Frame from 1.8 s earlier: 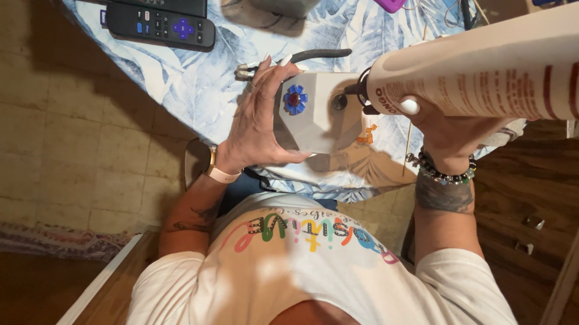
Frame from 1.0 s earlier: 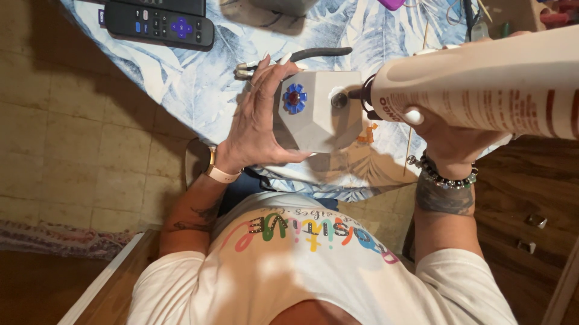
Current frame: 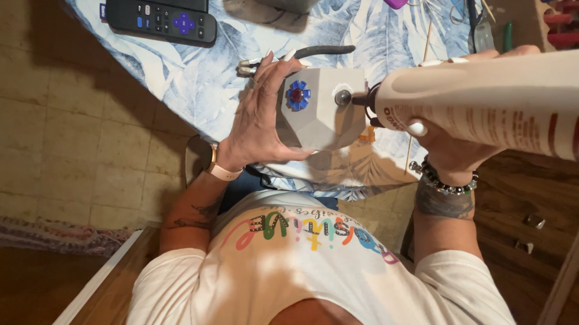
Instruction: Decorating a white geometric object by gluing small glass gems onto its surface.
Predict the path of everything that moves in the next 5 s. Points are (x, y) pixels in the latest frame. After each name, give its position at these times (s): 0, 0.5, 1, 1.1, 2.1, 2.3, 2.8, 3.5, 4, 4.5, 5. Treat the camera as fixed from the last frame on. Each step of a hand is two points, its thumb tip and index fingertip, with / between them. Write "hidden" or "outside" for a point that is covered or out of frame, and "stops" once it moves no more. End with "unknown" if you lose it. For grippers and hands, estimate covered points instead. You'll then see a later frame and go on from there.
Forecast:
white glue bottle: (495, 101) (494, 110) (471, 102) (472, 103) (473, 106) (473, 107) (479, 89) (490, 71) (492, 85) (494, 86) (509, 107)
right hand: (519, 126)/(525, 54) (430, 127)/(489, 60) (415, 105)/(437, 57) (415, 94)/(425, 58) (442, 134)/(451, 63) (452, 134)/(447, 67) (508, 101)/(451, 50) (499, 56)/(460, 59) (457, 75)/(415, 63) (475, 80)/(427, 65) (492, 153)/(522, 60)

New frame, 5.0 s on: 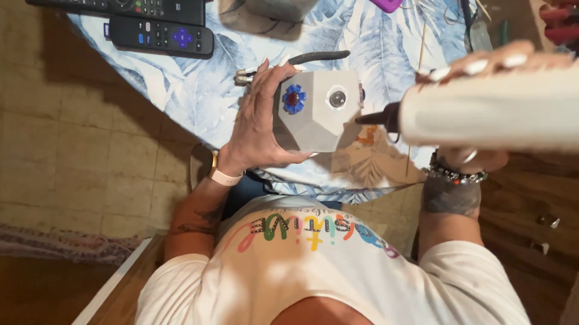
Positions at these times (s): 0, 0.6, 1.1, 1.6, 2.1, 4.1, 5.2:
white glue bottle: (502, 108) (465, 135) (464, 145) (511, 33) (471, 76) (472, 69) (458, 71)
white faceted geometric pot: (318, 111) (315, 112) (316, 112) (321, 111) (322, 114) (331, 111) (330, 110)
right hand: (488, 155)/(512, 62) (473, 120)/(439, 87) (471, 133)/(434, 97) (539, 61)/(499, 8) (447, 101)/(469, 78) (448, 70)/(481, 58) (388, 138)/(388, 133)

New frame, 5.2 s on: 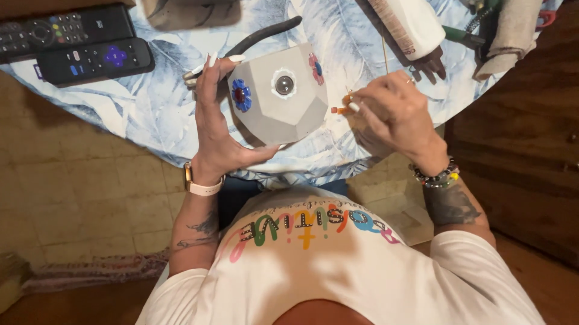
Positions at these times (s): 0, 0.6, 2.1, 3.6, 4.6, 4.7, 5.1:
white faceted geometric pot: (279, 95) (278, 99) (266, 108) (272, 98) stops
small red glass tile: (335, 110) (334, 112) hidden (358, 48) (344, 32) (342, 43) (346, 46)
left hand: (284, 134)/(215, 68) (283, 141)/(219, 71) (277, 156)/(212, 71) (280, 146)/(216, 68) (281, 149)/(213, 69) (281, 147)/(214, 68) (282, 143)/(213, 66)
right hand: (360, 102)/(360, 97) (336, 112)/(343, 105) (348, 87)/(345, 86) (365, 43)/(368, 34) (356, 31)/(349, 18) (354, 42)/(352, 25) (360, 47)/(351, 33)

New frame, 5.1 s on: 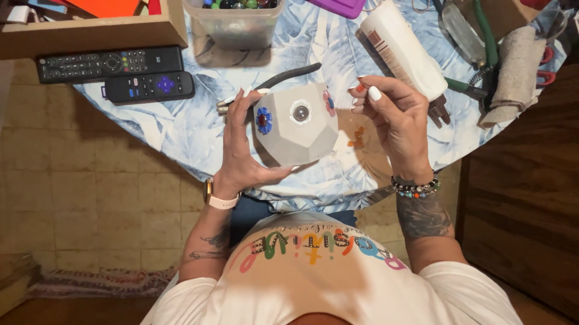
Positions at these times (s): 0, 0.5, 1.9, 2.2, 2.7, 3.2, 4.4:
white faceted geometric pot: (296, 124) (293, 127) (287, 129) (286, 132) (283, 132) (283, 133) (281, 140)
small red glass tile: (360, 89) (351, 109) (338, 131) (330, 134) (328, 136) (328, 141) (321, 156)
left hand: (299, 167)/(250, 97) (295, 167)/(245, 96) (276, 173)/(230, 94) (276, 174)/(230, 94) (275, 176)/(228, 96) (272, 176)/(227, 96) (269, 187)/(223, 108)
right hand: (372, 91)/(365, 80) (360, 109)/(360, 98) (339, 137)/(342, 123) (332, 145)/(333, 128) (340, 143)/(333, 131) (343, 145)/(331, 132) (318, 162)/(324, 153)

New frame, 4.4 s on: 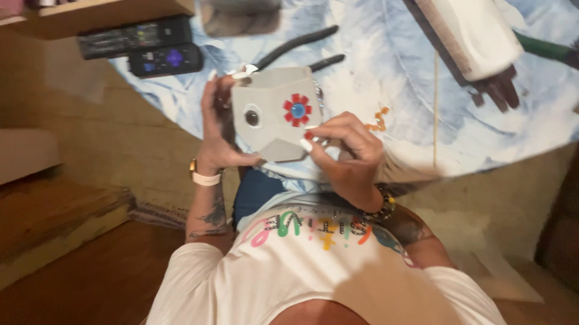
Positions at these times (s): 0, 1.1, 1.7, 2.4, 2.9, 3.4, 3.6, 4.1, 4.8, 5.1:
white faceted geometric pot: (276, 113) (273, 106) (273, 107) (272, 109) (276, 109) (273, 103) (274, 104) (260, 115) (271, 117) (273, 112)
small red glass tile: (308, 135) (371, 130) (371, 130) (353, 54) outside stops
small orange glass tile: (368, 127) (368, 127) (368, 127) (368, 127) (368, 127) (368, 127) (368, 127) (361, 125) (349, 120) (341, 117)
left hand: (265, 161)/(208, 78) (264, 147)/(209, 73) (263, 147)/(211, 74) (268, 150)/(212, 72) (269, 151)/(221, 73) (269, 145)/(206, 67) (270, 142)/(207, 68) (259, 160)/(207, 74) (275, 157)/(224, 78) (276, 155)/(223, 78)
right hand: (304, 142)/(311, 133) (375, 134)/(378, 127) (368, 134)/(376, 133) (321, 14)/(330, 9) (343, 3)/outside (378, 127)/(383, 120) (356, 136)/(365, 119) (357, 130)/(361, 123) (363, 118)/(373, 115) (331, 122)/(337, 119)

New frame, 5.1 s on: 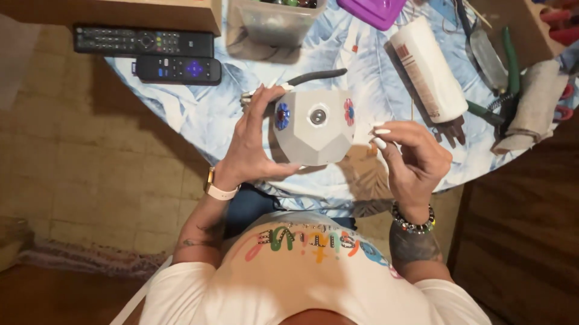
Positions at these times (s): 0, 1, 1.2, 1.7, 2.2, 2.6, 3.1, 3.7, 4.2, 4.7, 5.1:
small orange glass tile: (375, 135) (367, 138) (348, 142) (333, 139) (333, 134) stops
small orange glass tile: (372, 148) (372, 148) (372, 148) (372, 148) (372, 148) (372, 148) (372, 148) (372, 148) (372, 148) (372, 143) (346, 141)
left hand: (304, 167)/(277, 90) (311, 160)/(279, 87) (310, 164)/(279, 93) (319, 164)/(292, 97) (320, 163)/(288, 96) (320, 162)/(287, 96) (320, 164)/(287, 97) (320, 165)/(292, 96) (317, 161)/(286, 89) (318, 162)/(287, 94) (315, 164)/(286, 95)
right hand: (373, 137)/(381, 135) (370, 138)/(375, 131) (352, 139)/(355, 141) (338, 136)/(341, 136) (344, 154)/(338, 148) (344, 148)/(337, 141) (346, 144)/(336, 140) (352, 146)/(343, 139) (380, 150)/(383, 143) (375, 142)/(379, 139) (348, 138)/(355, 128)

